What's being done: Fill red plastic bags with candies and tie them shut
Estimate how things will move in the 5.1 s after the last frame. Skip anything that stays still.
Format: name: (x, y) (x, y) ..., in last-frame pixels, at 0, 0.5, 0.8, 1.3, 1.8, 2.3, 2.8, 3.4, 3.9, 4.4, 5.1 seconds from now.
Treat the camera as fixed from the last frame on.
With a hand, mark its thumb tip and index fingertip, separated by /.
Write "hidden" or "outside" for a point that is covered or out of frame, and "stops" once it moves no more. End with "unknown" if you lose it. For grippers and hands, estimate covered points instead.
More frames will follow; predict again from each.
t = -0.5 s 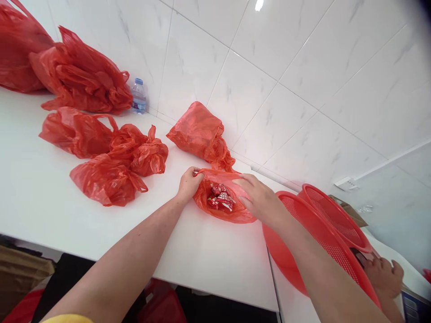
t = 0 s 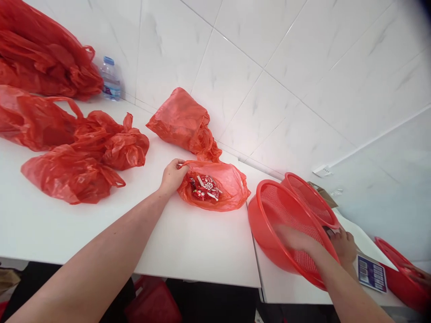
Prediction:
bunch of wrapped candies: (205, 188) (205, 188) (205, 188) (205, 179) (212, 180) (214, 180) (213, 179) (209, 181) (212, 182) stops

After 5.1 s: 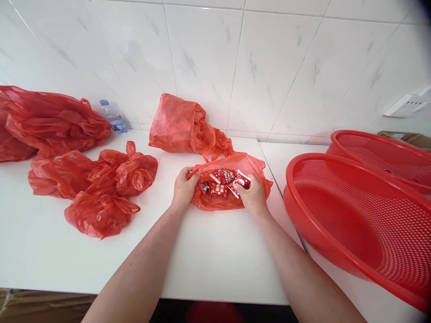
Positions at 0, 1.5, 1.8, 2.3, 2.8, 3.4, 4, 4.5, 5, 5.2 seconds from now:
red plastic bag: (229, 183) (221, 184) (220, 195) (224, 207) (233, 201) (230, 211) (231, 210) (231, 208) (229, 202) (229, 201)
bunch of wrapped candies: (226, 183) (222, 182) (220, 194) (225, 198) (231, 202) hidden hidden hidden hidden hidden
left hand: (200, 173)/(199, 171) (183, 165)/(177, 163) (192, 168)/(191, 170) (211, 176)/(209, 175) (224, 186)/(223, 188) (223, 197)/(228, 192) (228, 193)/(232, 197) (218, 191)/(221, 193) (224, 191)/(222, 195) (224, 191)/(223, 195)
right hand: (235, 184)/(240, 180) (261, 174)/(260, 175) (238, 182)/(240, 192) (220, 192)/(221, 194) (255, 176)/(240, 181) (229, 185)/(226, 190) (241, 177)/(224, 184) (229, 199)/(219, 188) (239, 192)/(246, 193) (240, 192)/(244, 191)

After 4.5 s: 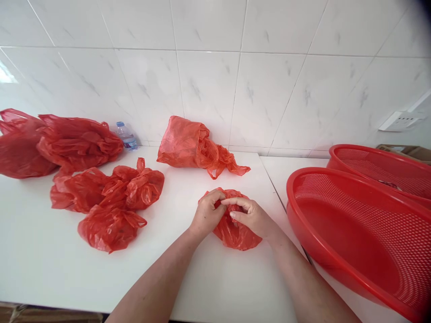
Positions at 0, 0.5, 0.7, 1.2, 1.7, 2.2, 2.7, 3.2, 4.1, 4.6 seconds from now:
red plastic bag: (234, 223) (233, 217) (233, 215) (237, 207) (227, 198) (227, 209) (159, 177) (132, 180) (117, 186) (117, 186)
red plastic bag: (226, 161) (226, 161) (226, 161) (226, 161) (226, 161) (226, 161) (226, 161) (226, 161) (232, 166) (229, 176)
left hand: (222, 205)/(225, 207) (227, 205)/(226, 209) (227, 205)/(227, 209) (218, 198)/(220, 201) (191, 182)/(190, 186) (228, 212)/(223, 189) (150, 175)/(145, 173) (146, 182)/(109, 171) (212, 189)/(218, 186) (197, 184)/(196, 187)
right hand: (232, 213)/(222, 202) (242, 207)/(249, 207) (243, 206)/(247, 205) (252, 192)/(254, 190) (260, 190)/(263, 190) (228, 203)/(231, 193) (236, 195)/(236, 191) (239, 193)/(236, 190) (233, 187)/(238, 169) (248, 182)/(255, 177)

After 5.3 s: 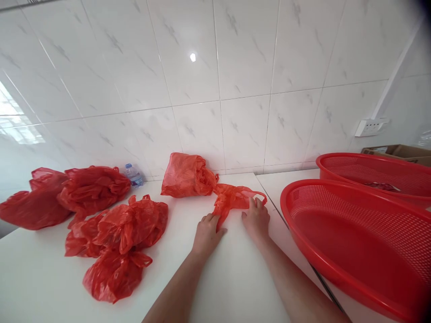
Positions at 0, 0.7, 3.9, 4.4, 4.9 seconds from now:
red plastic bag: (233, 199) (236, 201) (222, 225) (215, 237) (231, 236)
left hand: (221, 228)/(221, 219) (210, 216)/(212, 218) (216, 224)/(217, 220) (220, 227)/(217, 228) (236, 246)/(240, 239)
right hand: (247, 212)/(249, 198) (255, 207)/(258, 196) unknown

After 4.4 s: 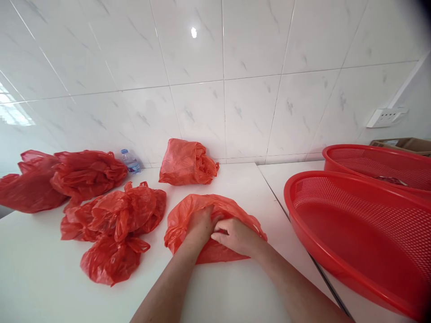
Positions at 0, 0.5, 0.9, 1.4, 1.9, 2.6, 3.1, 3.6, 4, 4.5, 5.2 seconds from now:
red plastic bag: (214, 226) (230, 226) (230, 223) (231, 222) (232, 228) (227, 230) (228, 232) (231, 234) (236, 231) stops
left hand: (219, 216)/(215, 217) (235, 236)/(239, 228) (213, 213)/(210, 199) (227, 224)/(232, 212) (224, 216)/(227, 207) (206, 211)/(209, 203) (207, 209)/(209, 205) (208, 210)/(210, 205) (207, 210)/(211, 202) (208, 210)/(213, 201) (223, 220)/(229, 209)
right hand: (216, 235)/(218, 241) (237, 205)/(241, 195) (235, 217)/(237, 202) (238, 203)/(240, 201) (237, 207)/(240, 200) (231, 217)/(231, 217) (226, 216)/(227, 224) (227, 237)/(224, 237) (235, 230)/(232, 237) (231, 218)/(222, 214) (227, 225)/(219, 221)

